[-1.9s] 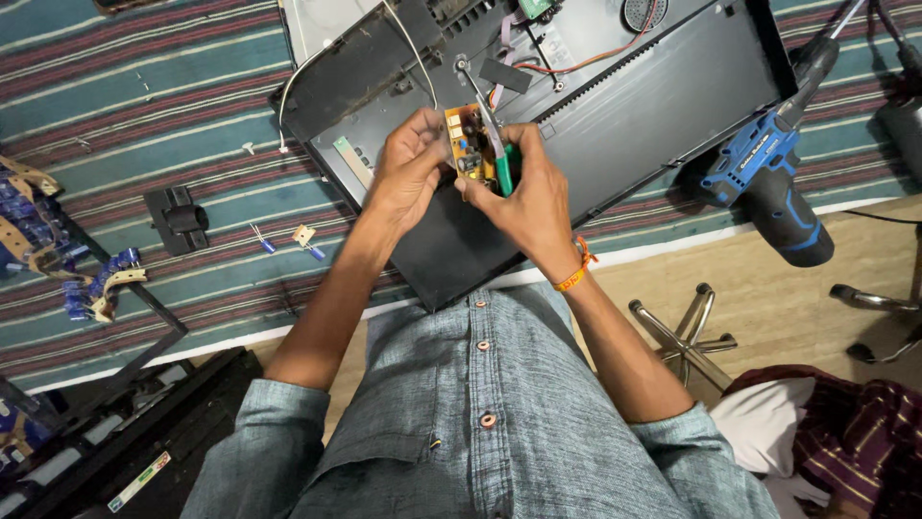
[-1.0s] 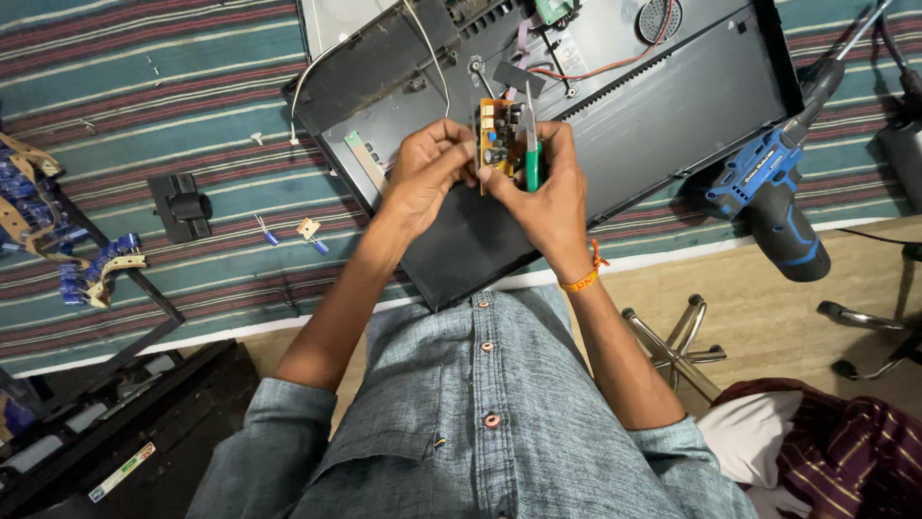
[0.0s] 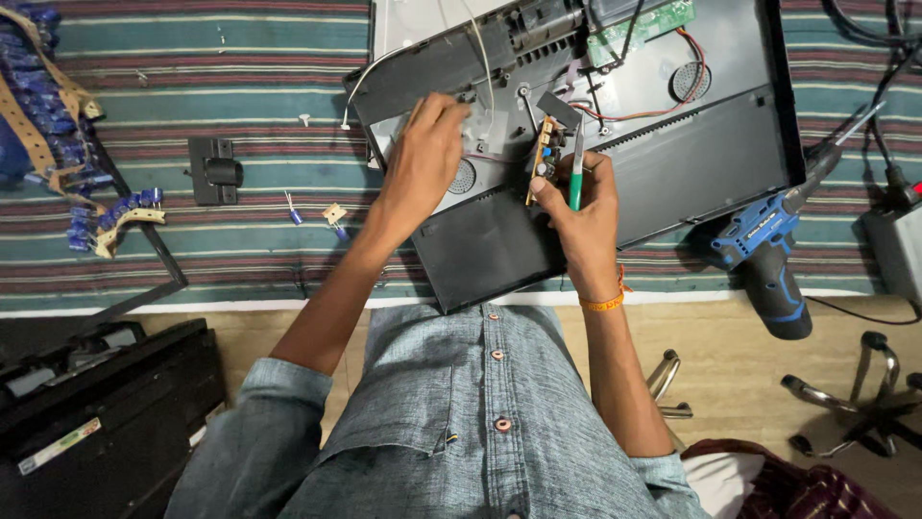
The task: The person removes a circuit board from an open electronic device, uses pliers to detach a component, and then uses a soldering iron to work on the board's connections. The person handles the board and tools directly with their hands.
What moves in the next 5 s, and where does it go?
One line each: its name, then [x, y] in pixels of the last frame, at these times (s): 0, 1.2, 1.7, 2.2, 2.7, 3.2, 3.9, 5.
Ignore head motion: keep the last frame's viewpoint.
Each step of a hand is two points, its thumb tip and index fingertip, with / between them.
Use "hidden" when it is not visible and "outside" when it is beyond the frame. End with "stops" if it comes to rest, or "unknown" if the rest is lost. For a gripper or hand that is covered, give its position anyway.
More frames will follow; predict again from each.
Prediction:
small green and yellow circuit board: [545, 159] [572, 182] stops
green-handled pliers: [576, 170] [603, 227] [674, 213] [646, 164] [662, 171] stops
clear plastic sheet: [478, 121] [306, 141] [266, 103] [288, 103] [297, 118] stops
left hand: [464, 131]/[469, 109] [275, 131]/[274, 123] [263, 121]/[261, 111] [286, 138]/[265, 117] [462, 216]/[462, 201] [568, 275]/[573, 258] [614, 322]/[609, 302] [532, 225]/[535, 210]
right hand: [535, 181]/[563, 165] [604, 220]/[589, 195] [648, 213]/[676, 192] [626, 166]/[657, 144] [687, 298]/[674, 288] [727, 310]/[711, 304] outside outside

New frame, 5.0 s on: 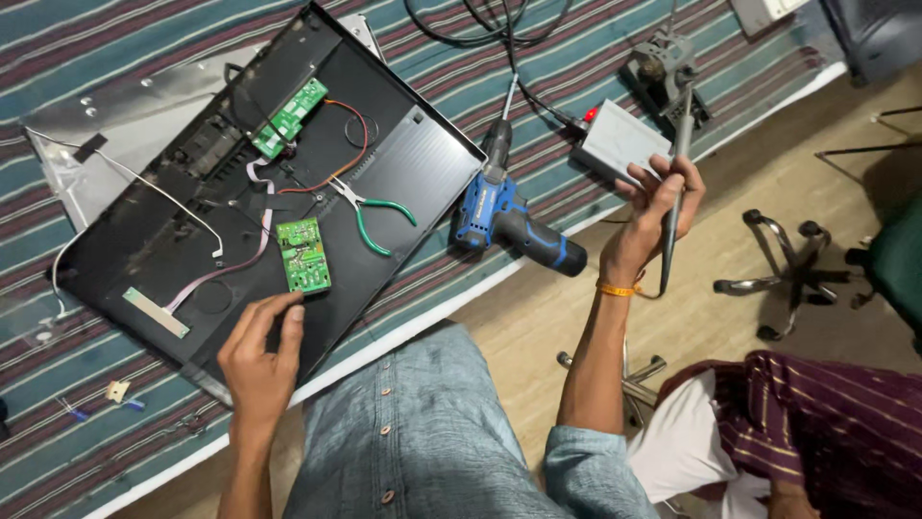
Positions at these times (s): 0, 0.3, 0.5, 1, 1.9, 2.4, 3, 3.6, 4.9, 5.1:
small green and yellow circuit board: [304, 255] [304, 255] [304, 255] [304, 255] [304, 255] [304, 255] [304, 255] [304, 255] [293, 207] [290, 186]
grey soldering iron: [678, 173] [683, 113] [698, 65] outside [609, 97] [618, 75] [624, 80] [605, 125] [296, 171] [277, 127]
dark soldering iron stand: [666, 81] [666, 81] [658, 70] [618, 12] [587, 41] stops
left hand: [297, 308]/[294, 293] [277, 300]/[273, 287] [256, 304]/[252, 291] [232, 286]/[227, 275] [257, 270]/[254, 257] [251, 279]/[248, 267] [257, 277]/[256, 265] [246, 271]/[244, 262] [302, 244]/[318, 230] [304, 242]/[305, 235]
right hand: [679, 179]/[677, 159] [655, 93]/[689, 83] [642, 82]/[702, 35] outside [600, 91]/[607, 90] [610, 66]/[613, 69] [614, 68]/[612, 73] [631, 154]/[616, 161] [329, 210]/[340, 175] [300, 153]/[312, 124]

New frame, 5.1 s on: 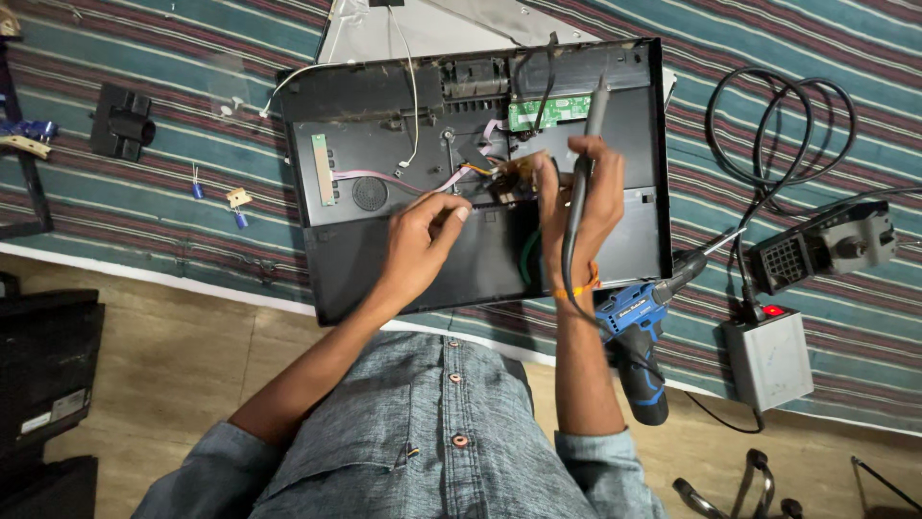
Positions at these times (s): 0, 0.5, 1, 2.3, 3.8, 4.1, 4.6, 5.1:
small green and yellow circuit board: [516, 179] [498, 193] [495, 207] [406, 132] [428, 178] stops
grey soldering iron: [586, 151] [581, 149] [577, 185] [470, 101] [495, 300] [493, 294] [494, 286] [495, 284]
left hand: [463, 213]/[466, 207] [482, 224]/[466, 197] [478, 227]/[463, 166] [410, 166]/[419, 153] [433, 200]/[442, 193] [430, 195]/[442, 184] [430, 191]/[445, 184] [438, 205]/[443, 185]
right hand: [539, 154]/[572, 143] [529, 144]/[568, 130] [533, 182]/[570, 165] [456, 115]/[457, 100] [484, 295]/[499, 280] [483, 285]/[497, 274] [483, 279]/[496, 267] [482, 280]/[497, 266]

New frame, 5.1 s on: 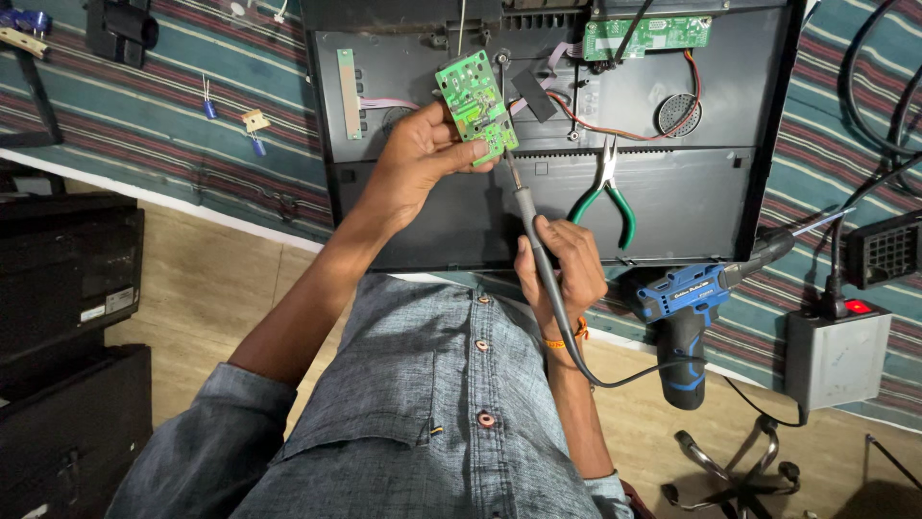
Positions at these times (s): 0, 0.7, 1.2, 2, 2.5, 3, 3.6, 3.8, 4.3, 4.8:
small green and yellow circuit board: [477, 108] [478, 109] [478, 110] [478, 110] [479, 109] [477, 107] [465, 97] [458, 91] [459, 105] [459, 105]
grey soldering iron: [536, 241] [532, 241] [531, 242] [525, 241] [526, 241] [526, 238] [568, 240] [670, 268] [730, 357] [763, 451]
left hand: [480, 142]/[488, 117] [484, 145]/[492, 114] [485, 146]/[491, 114] [486, 150]/[487, 113] [483, 147]/[487, 112] [483, 142]/[489, 113] [465, 128]/[456, 83] [449, 124]/[434, 75] [423, 125]/[409, 83] [533, 341]/[554, 307]
right hand: [522, 234]/[542, 220] [520, 233]/[535, 222] [520, 234]/[534, 223] [515, 234]/[529, 223] [516, 232]/[528, 224] [514, 228]/[532, 220] [557, 236]/[578, 223] [646, 265]/[667, 238] [752, 362]/[759, 322] [782, 471]/[791, 435]

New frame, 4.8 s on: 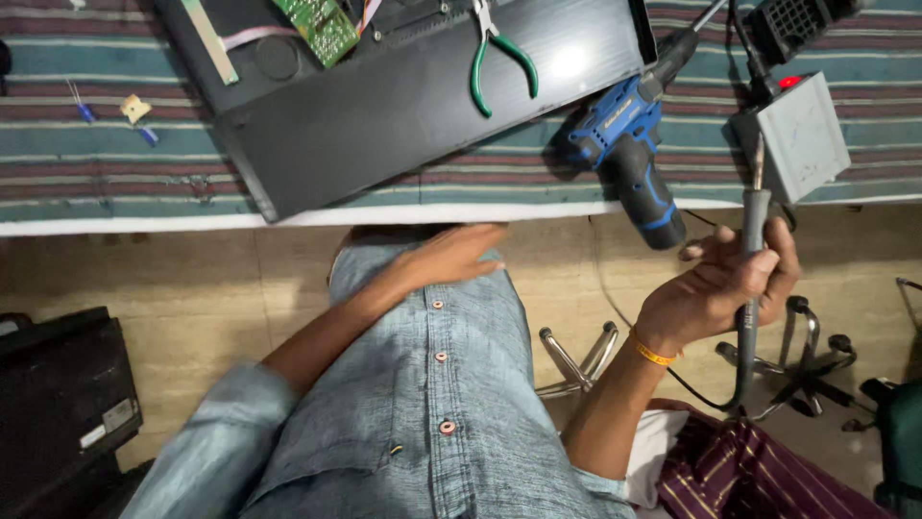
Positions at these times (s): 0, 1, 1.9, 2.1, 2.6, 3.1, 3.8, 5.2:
grey soldering iron: [752, 252] [810, 420] [729, 379] [723, 388] [741, 365] [743, 345] outside [425, 204]
wooden drawer with grey front: [468, 223] [510, 243] [498, 282] [498, 282] [498, 282] [498, 282] [497, 231] hidden
left hand: [508, 266]/[515, 226] [508, 342]/[514, 310] [528, 234]/[523, 214] [520, 219]/[518, 211] [526, 199]/[525, 197] [528, 184]/[518, 182] [518, 313]/[515, 321] [337, 218]/[371, 190]
right hand: [776, 258]/[772, 224] [826, 427]/[832, 392] [727, 378]/[731, 351] [720, 383]/[721, 357] [738, 361]/[738, 333] [738, 342]/[738, 312] outside [382, 231]/[399, 193]

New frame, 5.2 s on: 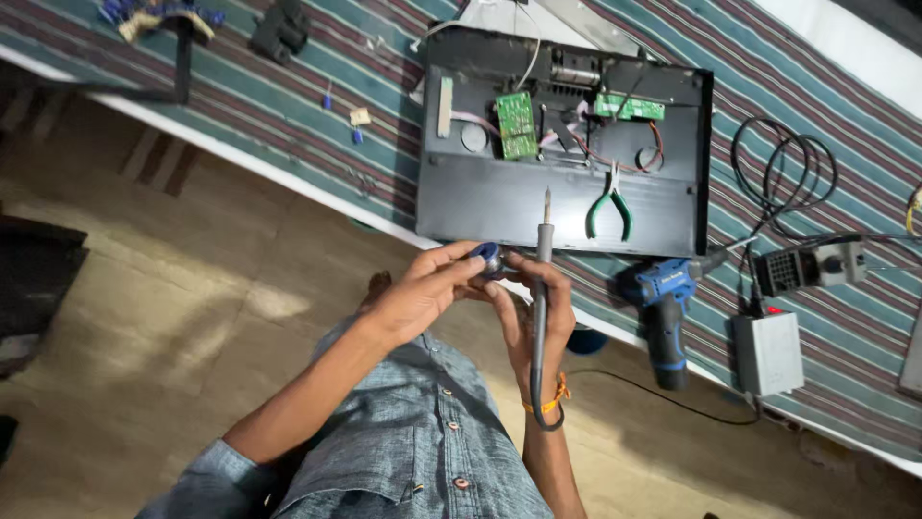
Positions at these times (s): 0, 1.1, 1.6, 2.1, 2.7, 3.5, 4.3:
grey soldering iron: [542, 281] [561, 239] [565, 227] [555, 253] [533, 247] [527, 244] [525, 245]
blue solder wire spool: [487, 261] [491, 225] [485, 199] [481, 171] [485, 178] stops
left hand: [473, 262]/[497, 255] [505, 243]/[500, 220] [511, 208]/[501, 201] [499, 171]/[493, 164] [500, 177]/[496, 170] stops
right hand: [497, 285]/[530, 266] [524, 244]/[553, 237] [535, 223]/[558, 218] [544, 248]/[563, 243] [522, 243]/[538, 236] [517, 238]/[532, 231] [518, 242]/[529, 232]

